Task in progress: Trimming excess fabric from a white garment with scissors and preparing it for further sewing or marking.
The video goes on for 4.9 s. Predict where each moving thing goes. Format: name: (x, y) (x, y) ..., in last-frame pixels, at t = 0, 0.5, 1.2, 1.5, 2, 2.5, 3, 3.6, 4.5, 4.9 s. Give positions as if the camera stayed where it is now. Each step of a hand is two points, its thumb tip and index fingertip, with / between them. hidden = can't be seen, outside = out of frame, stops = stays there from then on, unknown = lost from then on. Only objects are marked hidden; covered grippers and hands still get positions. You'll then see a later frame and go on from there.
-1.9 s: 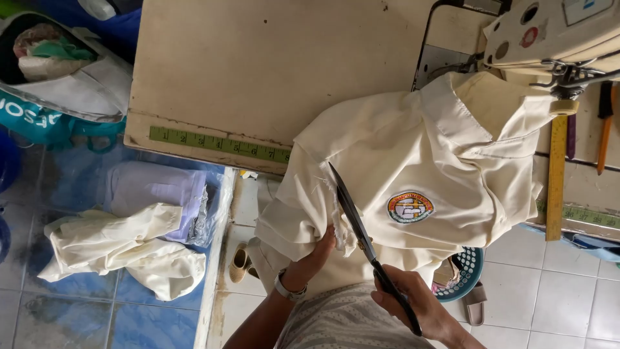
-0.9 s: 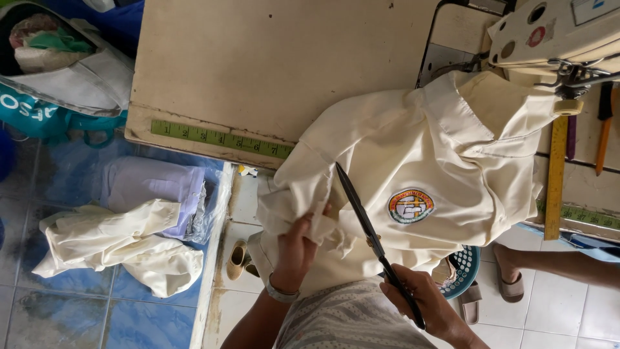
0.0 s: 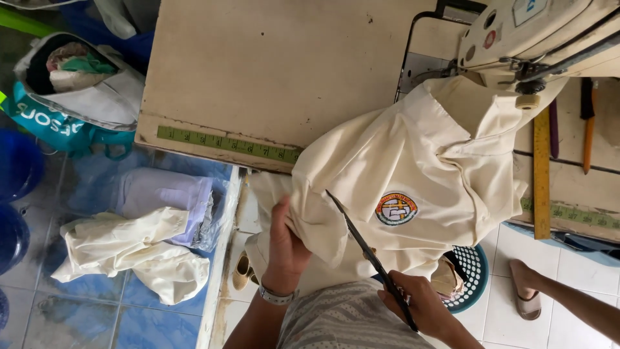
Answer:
black tailor's scissors: (369, 255) (370, 250) (373, 237) (375, 239) (375, 241) (374, 242) (375, 243) (374, 244) (371, 245) (365, 240)
white shirt with orange badge: (395, 184) (386, 180) (380, 180) (381, 180) (381, 183) (380, 182) stops
left hand: (292, 202)/(298, 188) (295, 183)/(273, 162) (291, 180)/(268, 159) (292, 179)/(268, 158) (291, 183)/(269, 162) (293, 184)/(267, 163) (291, 184)/(268, 163) (289, 186)/(266, 165) (288, 187)/(265, 166) (291, 194)/(271, 172)
right hand: (378, 295)/(389, 298) (380, 289)/(394, 292) (387, 278)/(407, 281) (390, 281)/(406, 280) (389, 280)/(407, 283) (390, 279)/(404, 287) (392, 279)/(406, 287) (385, 285)/(402, 288) (385, 283)/(403, 289) (378, 282)/(397, 284)

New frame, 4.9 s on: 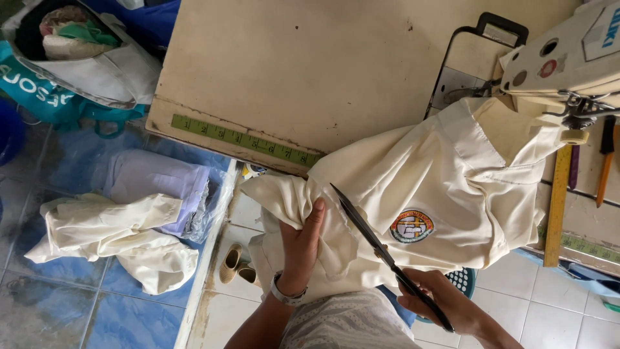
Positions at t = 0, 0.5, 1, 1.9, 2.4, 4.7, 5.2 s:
black tailor's scissors: (384, 254) (386, 255) (387, 257) (486, 233) (507, 232) (575, 262) (575, 262)
white shirt with orange badge: (411, 201) (410, 202) (409, 203) (389, 212) hidden hidden (356, 250)
left hand: (320, 203)/(297, 177) (321, 206)/(301, 179) (320, 210)/(296, 183) (284, 306)/(251, 280) unknown
right hand: (396, 300)/(413, 303) (397, 296)/(417, 303) (398, 297)/(414, 304) (472, 281)/(477, 290) (498, 286)/(502, 277) unknown

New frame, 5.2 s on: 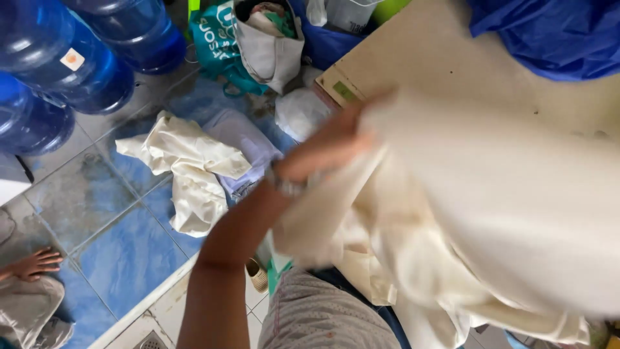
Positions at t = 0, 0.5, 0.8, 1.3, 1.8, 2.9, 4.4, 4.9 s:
black tailor's scissors: outside outside outside outside hidden outside (517, 245) (517, 244)
white shirt with orange badge: (465, 199) (544, 108) (484, 109) (483, 113) (481, 114) (520, 87) (499, 89) (503, 88)
left hand: (371, 141)/(394, 88) (425, 55)/(455, 20) (466, 55)/(498, 30) (488, 204)/(491, 199) (524, 186)/(534, 185) (540, 160)/(540, 156) (538, 182)/(533, 163) (545, 189)/(546, 182)

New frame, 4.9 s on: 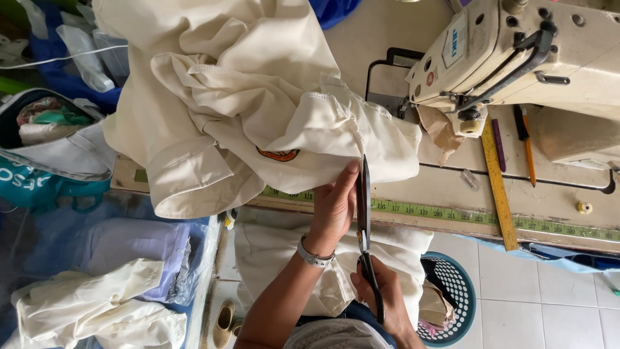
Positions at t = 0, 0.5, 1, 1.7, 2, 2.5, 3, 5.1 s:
left hand: (354, 169)/(353, 160) (349, 166)/(358, 177) (349, 166)/(356, 166) (345, 173)/(349, 167) (346, 179)/(357, 172) (341, 192)/(342, 211) (341, 196)/(343, 197) unknown
right hand: (351, 275)/(361, 283) (347, 273)/(357, 281) (347, 271)/(354, 279) (354, 276)/(358, 284) (359, 280)/(367, 288) (364, 283)/(373, 290) (371, 287)/(376, 287) (363, 277)/(373, 286)

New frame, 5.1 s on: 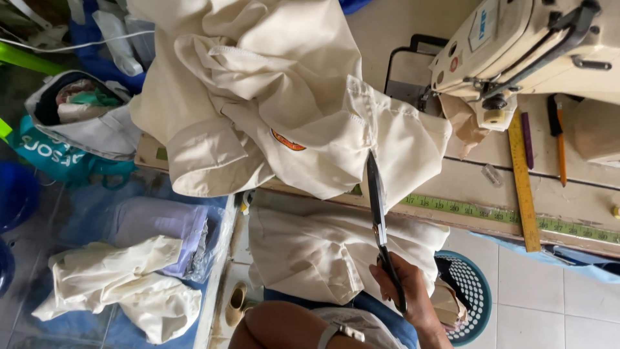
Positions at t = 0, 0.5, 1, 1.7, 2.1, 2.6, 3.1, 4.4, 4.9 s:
black tailor's scissors: (380, 233) (427, 275) (422, 223) (387, 262) (389, 261) (389, 254) (394, 252) (405, 239) (408, 254)
white shirt with orange badge: (276, 102) (291, 94) (286, 94) (287, 100) (291, 102) (289, 101) (292, 98) (292, 92) (320, 88)
right hand: (371, 269)/(380, 279) (439, 320)/(434, 341) (426, 261)/(416, 277) (389, 300)/(391, 311) (389, 299)/(394, 309) (389, 293)/(398, 301) (395, 290)/(405, 298) (417, 274)/(432, 286) (412, 288)/(426, 298)

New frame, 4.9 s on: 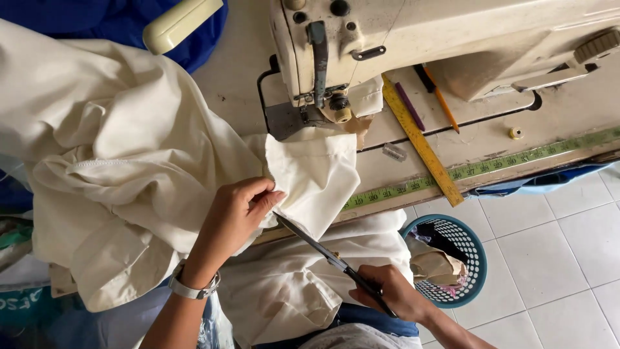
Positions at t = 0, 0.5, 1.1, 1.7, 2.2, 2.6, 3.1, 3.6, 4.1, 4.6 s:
black tailor's scissors: (336, 262) (340, 263) (339, 265) (301, 265) (327, 244) (330, 245) (341, 257) (242, 194) (274, 173) (272, 147)
white shirt with orange badge: (160, 165) (151, 164) (151, 184) (143, 181) (148, 174) (111, 170) (151, 187) (135, 191) (134, 187) (136, 177)
left hand: (282, 193)/(260, 209) (286, 195)/(267, 210) (262, 230)/(255, 229) (248, 229)/(246, 228) (243, 242)/(246, 241) (226, 257)/(234, 239) (261, 238)/(256, 235) (265, 252)/(272, 254) (264, 244)/(258, 231) (257, 214)/(255, 213)
right hand: (350, 292)/(366, 296) (352, 293)/(368, 298) (350, 295)/(368, 301) (318, 300)/(333, 313) (338, 273)/(353, 303) (341, 279)/(354, 299) (347, 293)/(357, 299) (271, 237)/(280, 227) (284, 224)/(285, 219) (278, 203)/(283, 196)

